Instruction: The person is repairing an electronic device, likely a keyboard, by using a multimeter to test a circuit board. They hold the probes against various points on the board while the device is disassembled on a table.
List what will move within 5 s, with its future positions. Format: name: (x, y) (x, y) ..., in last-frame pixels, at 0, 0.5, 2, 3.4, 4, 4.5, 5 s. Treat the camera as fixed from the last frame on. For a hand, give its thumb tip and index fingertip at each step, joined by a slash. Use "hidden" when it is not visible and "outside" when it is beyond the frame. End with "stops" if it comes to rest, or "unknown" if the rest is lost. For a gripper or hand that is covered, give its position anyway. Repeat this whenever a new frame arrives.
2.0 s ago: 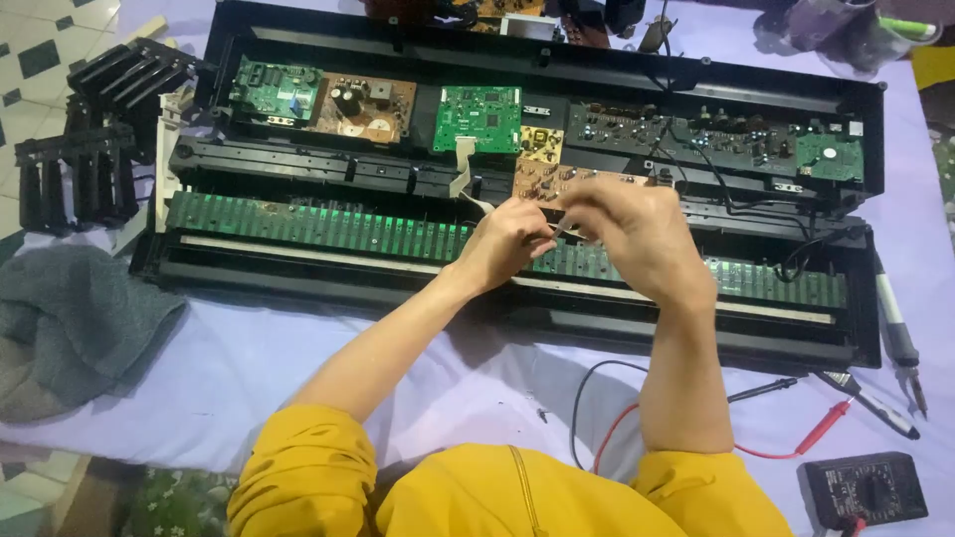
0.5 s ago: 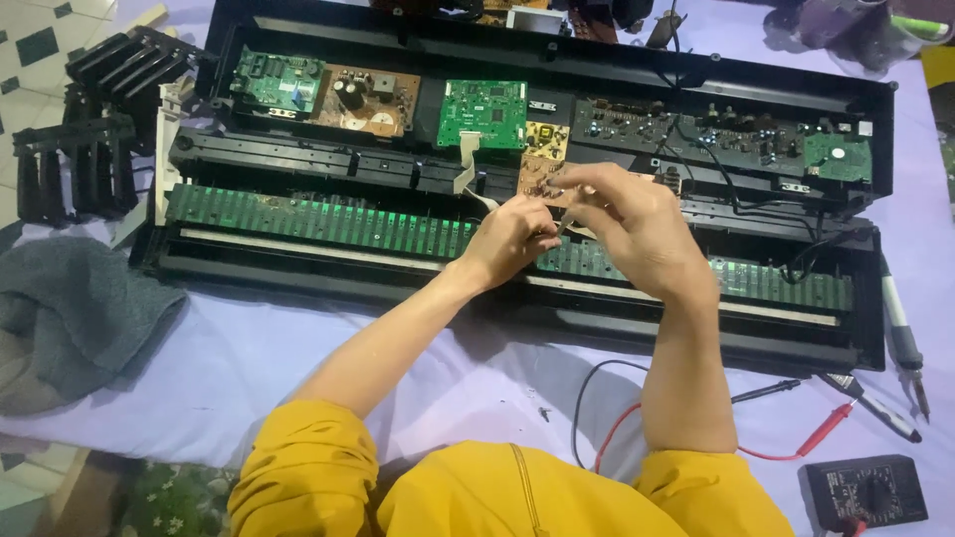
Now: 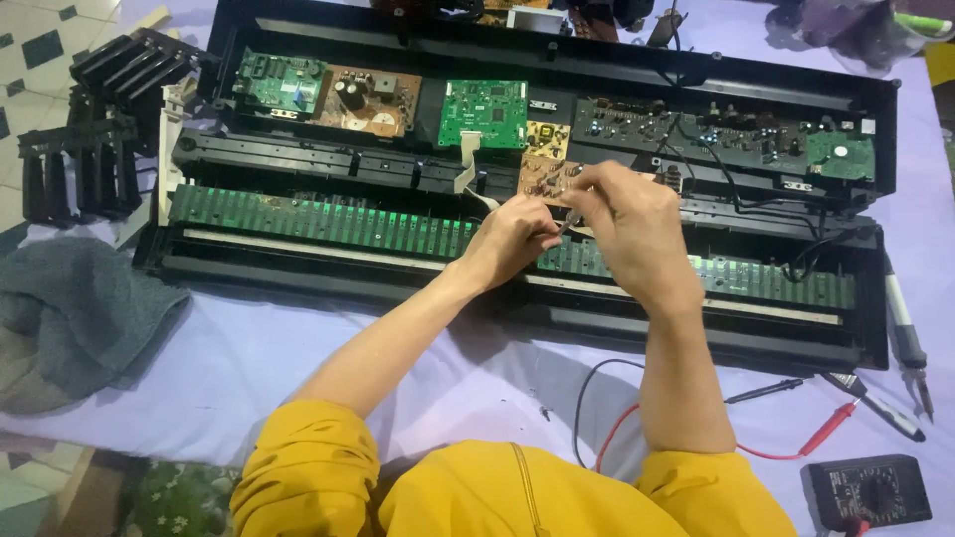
small clear-handled screwdriver: (575, 212) (573, 204) (579, 208) (557, 214) (568, 212) (567, 210) (683, 213)
right hand: (572, 191)/(572, 188) (564, 180)/(584, 180) (575, 181)/(591, 178) (548, 210)/(537, 191) (564, 204)/(558, 189) (558, 197)/(555, 200) (713, 194)/(704, 177)

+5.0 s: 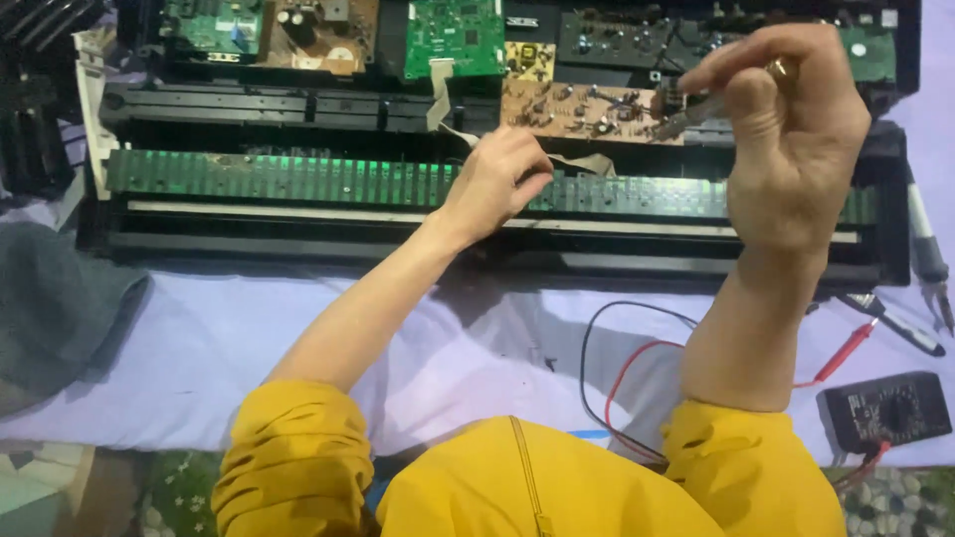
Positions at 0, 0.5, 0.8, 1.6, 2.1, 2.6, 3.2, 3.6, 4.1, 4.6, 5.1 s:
small clear-handled screwdriver: (704, 109) (714, 154) (694, 165) (699, 161) (670, 196) (674, 194) (679, 178) (681, 186) (676, 178) (683, 172) (684, 171)
left hand: (551, 176)/(543, 172) (626, 203)/(626, 199) (624, 213)/(627, 198) (626, 215)/(629, 179) (623, 221)/(625, 179) (623, 220)/(638, 206) (624, 222)/(641, 199) (624, 224)/(644, 198) (625, 226)/(631, 206) stops
right hand: (747, 75)/(730, 60) (730, 107)/(717, 116) (710, 114)/(700, 125) (741, 86)/(696, 133) (693, 123)/(700, 185) (710, 123)/(701, 184) (681, 151)/(674, 143) (690, 173)/(660, 151) (679, 157)/(671, 148) (685, 143)/(683, 143) (687, 146)/(678, 144)

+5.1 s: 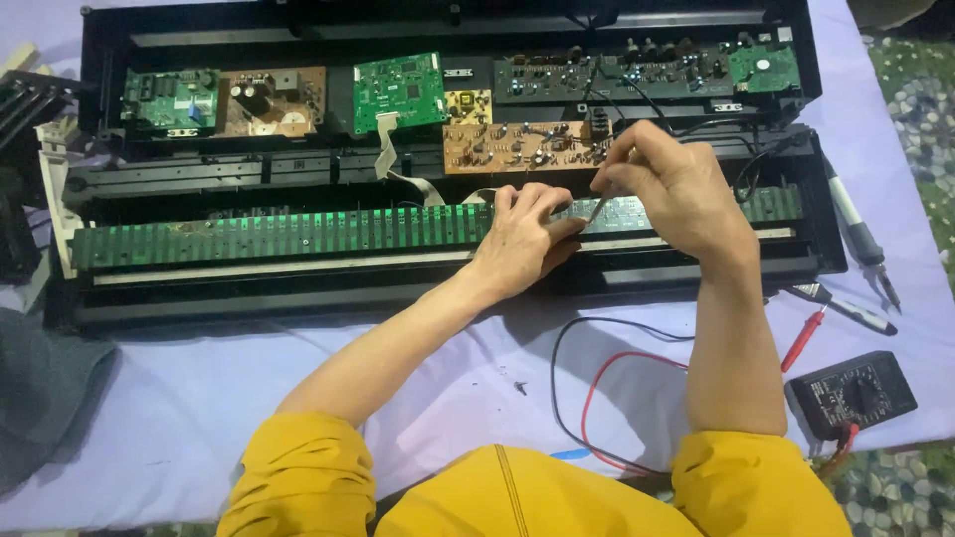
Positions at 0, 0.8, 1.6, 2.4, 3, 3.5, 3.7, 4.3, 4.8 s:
small clear-handled screwdriver: (607, 191) (619, 192) (617, 192) (598, 210) (615, 190) (612, 196) (611, 202) (609, 197) (601, 194)
left hand: (575, 243)/(577, 225) (572, 236)/(572, 215) (571, 236)/(568, 215) (568, 238)/(569, 219) (590, 225)/(583, 220) (584, 220)/(583, 222) (593, 218)/(593, 216) (594, 218)/(595, 217) (589, 215)/(583, 221)
right hand: (606, 168)/(598, 167) (627, 172)/(628, 174) (629, 174)/(623, 178) (644, 133)/(606, 176) (616, 125)/(616, 157) (614, 175)/(627, 168) (615, 187)/(617, 182) (617, 180)/(609, 172) (596, 183)/(626, 183)

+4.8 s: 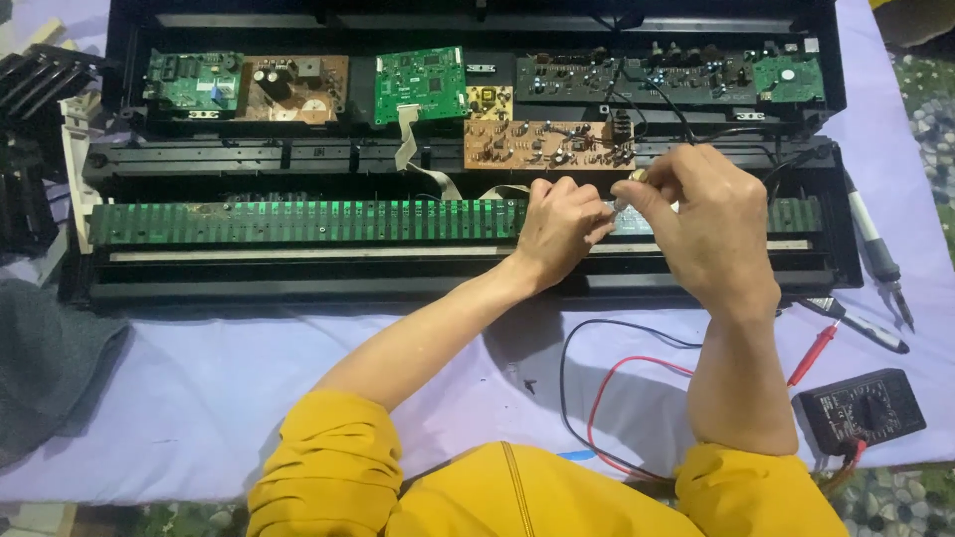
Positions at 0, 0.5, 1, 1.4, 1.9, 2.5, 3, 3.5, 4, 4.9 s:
small clear-handled screwdriver: (625, 195) (640, 203) (631, 208) (641, 196) (646, 190) (635, 198) (628, 195) (638, 190) (819, 165) (739, 181)
left hand: (608, 217)/(601, 223) (606, 232)/(614, 216) (599, 237)/(611, 211) (609, 231)/(610, 220) stops
right hand: (621, 184)/(651, 186) (659, 183)/(663, 172) (646, 199)/(623, 191) (639, 170)/(684, 175) (648, 159)/(673, 163) (648, 181)/(638, 175) (622, 176)/(617, 172) (641, 161)/(639, 166) (850, 127)/(840, 128) (758, 141)/(750, 150)

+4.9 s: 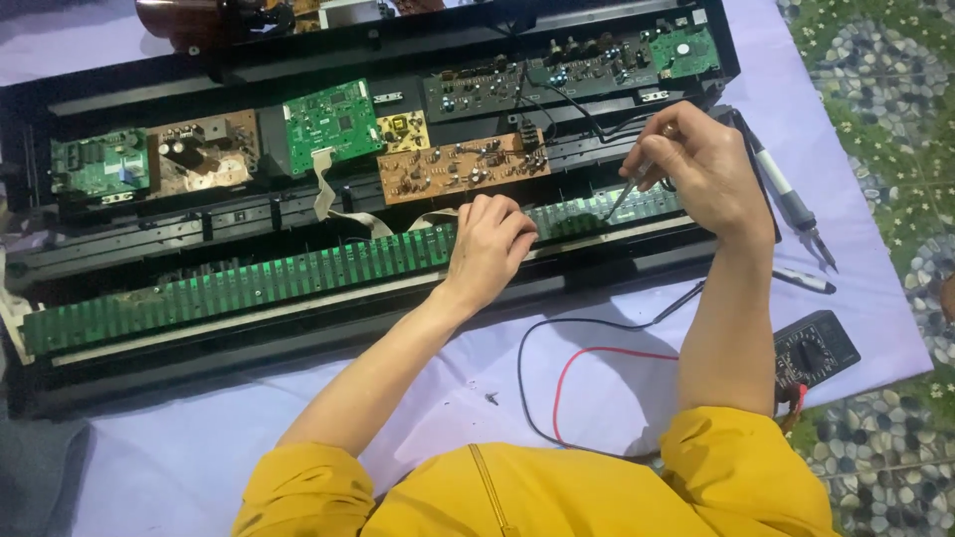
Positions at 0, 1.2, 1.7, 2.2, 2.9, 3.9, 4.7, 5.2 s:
small clear-handled screwdriver: (637, 176) (628, 183) (614, 208) (627, 202) (640, 180) (610, 205) (622, 186) (640, 172)
left hand: (534, 233)/(528, 230) (534, 234)/(527, 231) (535, 234)/(527, 229) (595, 232)/(595, 214) (609, 216)/(603, 214) stops
right hand: (644, 137)/(642, 145) (635, 147)/(629, 156) (648, 132)/(660, 189) (664, 145)/(652, 132) (671, 108)/(649, 105) (639, 136)/(625, 196) (646, 110)/(612, 145) (647, 143)/(652, 140)

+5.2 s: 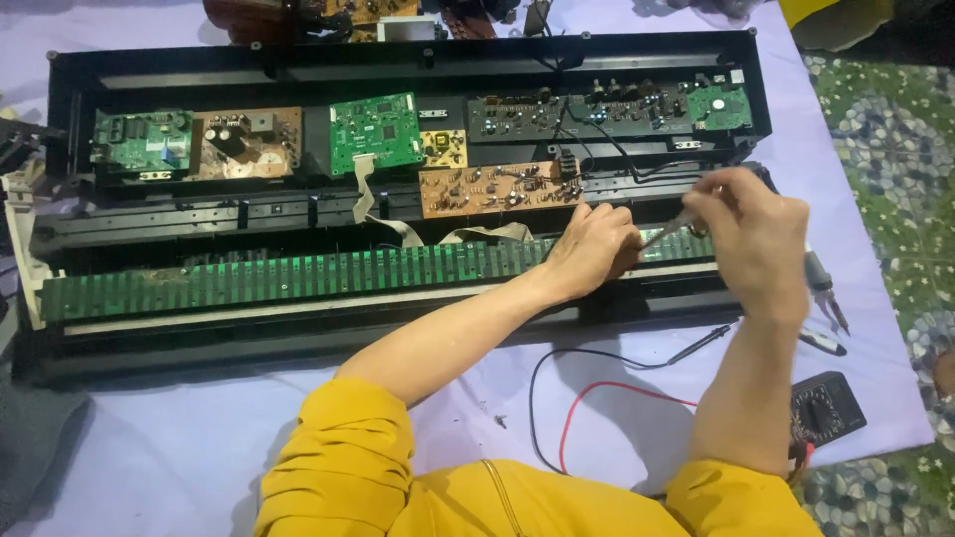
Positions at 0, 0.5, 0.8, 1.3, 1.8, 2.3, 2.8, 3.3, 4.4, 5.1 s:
small clear-handled screwdriver: (680, 219) (670, 226) (658, 230) (670, 227) (675, 229) (661, 241) (662, 240) (668, 241) (582, 239) (578, 248)
left hand: (642, 250)/(634, 251) (638, 251)/(631, 250) (635, 251)/(625, 260) (639, 249)/(628, 255) (636, 253)/(629, 254) (633, 272)/(638, 244) (634, 272)/(629, 256) (613, 256)/(626, 244) (532, 278)/(523, 250) (537, 279)/(525, 249)
right hand: (691, 193)/(695, 190) (683, 203)/(674, 203) (671, 218)/(656, 191) (681, 212)/(684, 208) (698, 200)/(694, 204) (672, 222)/(665, 224) (676, 217)/(666, 212) (690, 208)/(684, 210) (592, 205)/(583, 202) (577, 213)/(571, 230)

